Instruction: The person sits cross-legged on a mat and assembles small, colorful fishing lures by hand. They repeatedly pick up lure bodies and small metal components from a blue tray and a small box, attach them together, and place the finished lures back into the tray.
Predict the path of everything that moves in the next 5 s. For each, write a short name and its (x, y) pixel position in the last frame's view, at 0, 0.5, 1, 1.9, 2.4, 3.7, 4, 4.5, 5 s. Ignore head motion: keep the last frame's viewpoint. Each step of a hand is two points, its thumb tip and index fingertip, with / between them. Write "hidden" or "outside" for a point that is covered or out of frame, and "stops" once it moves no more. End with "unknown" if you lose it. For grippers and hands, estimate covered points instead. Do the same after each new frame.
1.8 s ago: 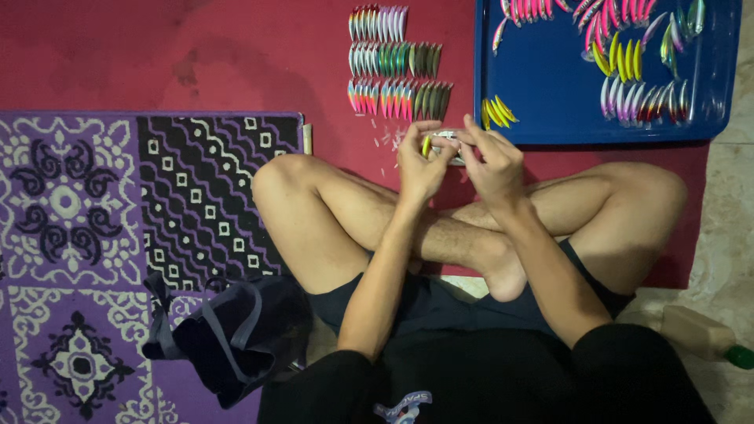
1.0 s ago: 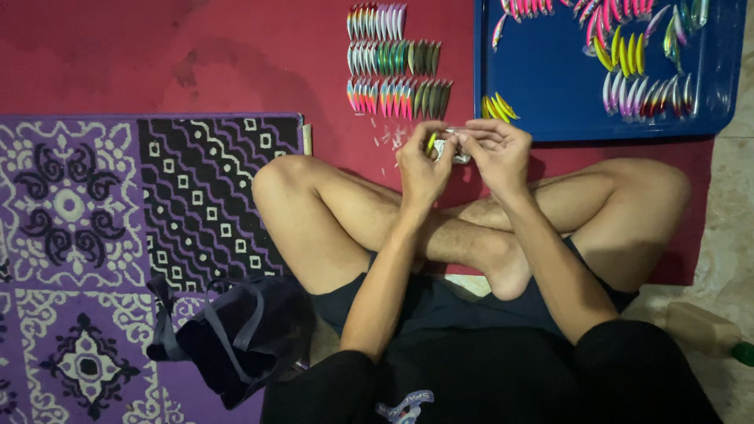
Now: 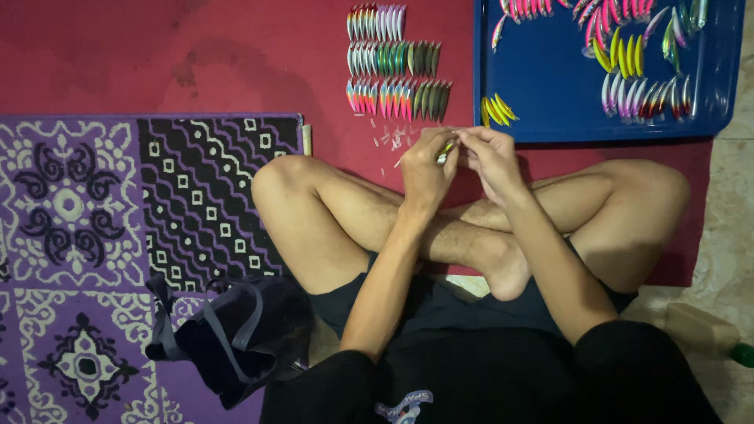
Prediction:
yellow fishing lure: (447, 148) (441, 151) (428, 141) (440, 141) (448, 142) (453, 133) (454, 133) (455, 134) (462, 145)
left hand: (457, 144)/(458, 138) (460, 147)/(458, 141) (439, 139)/(438, 136) (393, 131)/(397, 118) (444, 137)/(445, 116) (456, 137)/(452, 120) (457, 136)/(453, 119) (455, 135)/(457, 119) (445, 128)/(445, 119)

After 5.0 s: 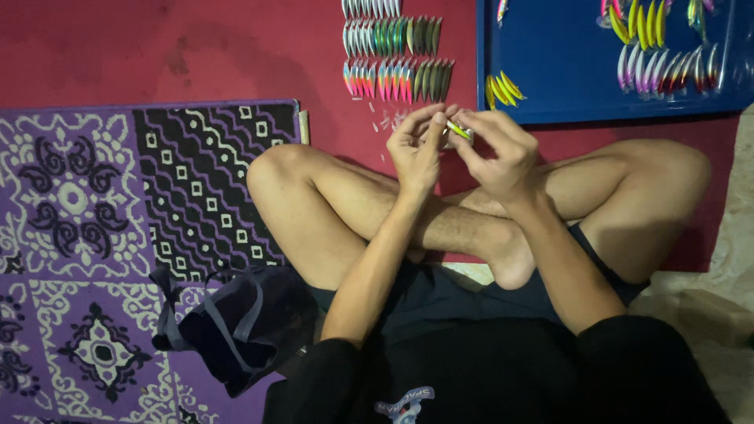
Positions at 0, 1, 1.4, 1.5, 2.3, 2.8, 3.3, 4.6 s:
yellow fishing lure: (459, 131) (451, 128) (447, 124) (446, 123) (438, 116) outside outside outside
left hand: (443, 113)/(442, 103) (442, 116)/(445, 106) (444, 118)/(445, 108) (442, 116)/(443, 107) (453, 118)/(447, 97) (396, 92)/(384, 87) (400, 87)/(396, 84) (424, 101)/(417, 95)
right hand: (452, 130)/(454, 118) (451, 129)/(455, 121) (447, 125)/(452, 119) (448, 124)/(452, 118) (453, 135)/(449, 113) outside outside (512, 96)/(511, 81)

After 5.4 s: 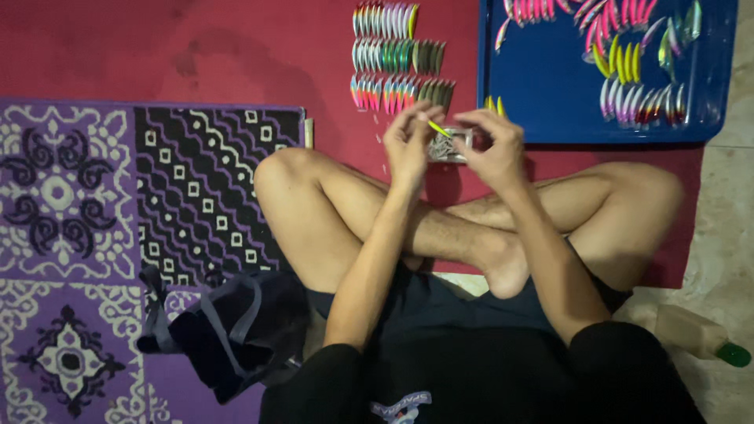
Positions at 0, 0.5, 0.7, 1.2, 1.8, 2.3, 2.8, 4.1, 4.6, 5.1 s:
left hand: (426, 114)/(429, 100) (413, 112)/(419, 99) (415, 113)/(420, 100) (419, 121)/(426, 106) (427, 124)/(433, 107) (465, 139)/(465, 132) (464, 136)/(467, 129) (465, 140)/(466, 134) stops
right hand: (452, 141)/(453, 119) (458, 147)/(462, 141) (455, 146)/(462, 141) (461, 147)/(454, 141) (460, 145)/(450, 137) (462, 137)/(463, 127) (466, 136)/(465, 125) stops

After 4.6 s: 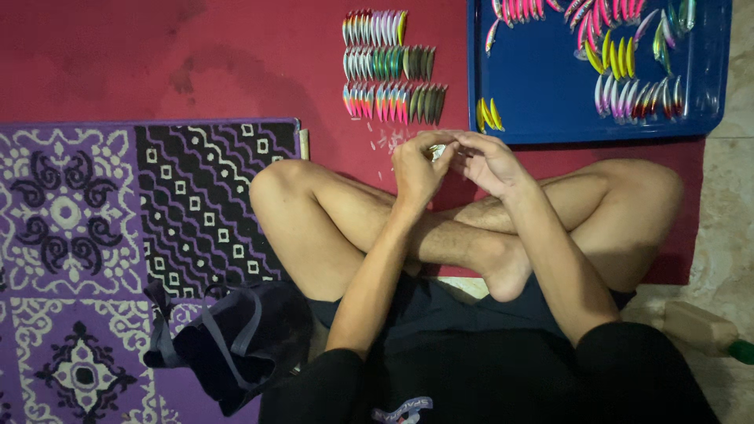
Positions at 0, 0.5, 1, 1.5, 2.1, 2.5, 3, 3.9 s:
left hand: (454, 146)/(455, 140) (455, 147)/(455, 141) (450, 147)/(449, 142) (385, 137)/(381, 136) (375, 142)/(371, 142) (401, 130)/(407, 109) (443, 137)/(442, 119) (443, 135)/(442, 118)

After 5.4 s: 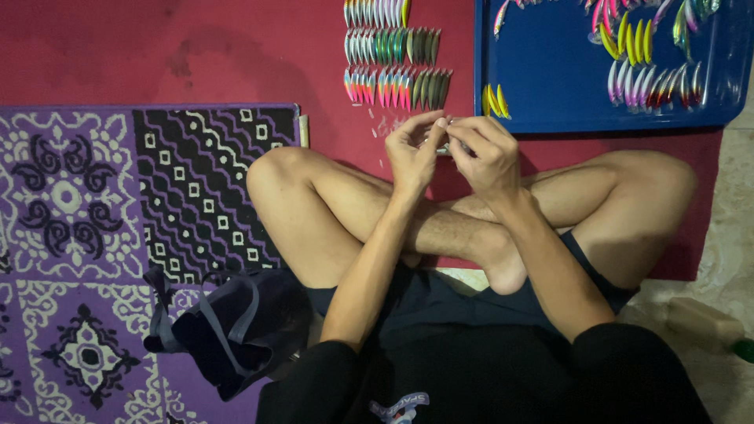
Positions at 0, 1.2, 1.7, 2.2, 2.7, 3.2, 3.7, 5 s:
yellow fishing lure: hidden (450, 126) (449, 126) (458, 128) (449, 126) (450, 127) (451, 127) outside
left hand: (443, 118)/(440, 108) (443, 117)/(440, 107) (439, 117)/(436, 107) (440, 118)/(438, 108) (439, 119)/(438, 107) (448, 117)/(446, 103) (448, 118)/(442, 105) (414, 96)/(415, 92)
right hand: (453, 130)/(446, 132) (451, 125)/(451, 124) (451, 125)/(451, 123) (448, 127)/(454, 117) (454, 123)/(458, 123) (454, 124)/(459, 119) (455, 125)/(456, 122) outside

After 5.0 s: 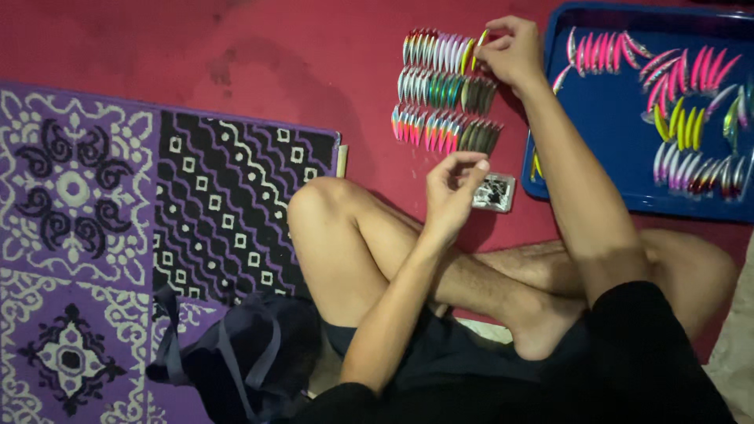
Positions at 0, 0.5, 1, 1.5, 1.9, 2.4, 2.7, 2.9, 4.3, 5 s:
yellow fishing lure: (550, 163) (550, 163) (550, 163) (550, 163) (550, 163) (546, 160) (565, 154) (534, 173) (474, 180) (493, 196)
left hand: (485, 163)/(485, 158) (493, 167)/(493, 163) (497, 167)/(497, 164) (498, 169)/(498, 164) (493, 165)/(492, 162) (507, 180)/(503, 173) (511, 181)/(507, 173) (520, 183)/(522, 172) (505, 189)/(488, 157) (510, 209)/(517, 200)
right hand: (474, 52)/(482, 29) (468, 54)/(481, 36) (473, 58)/(482, 36) (481, 48)/(483, 35) (558, 68)/(558, 88) (549, 177)/(560, 150) (563, 176)/(569, 158) (531, 186)/(546, 176) (508, 205)/(514, 202) (521, 203)/(519, 179)

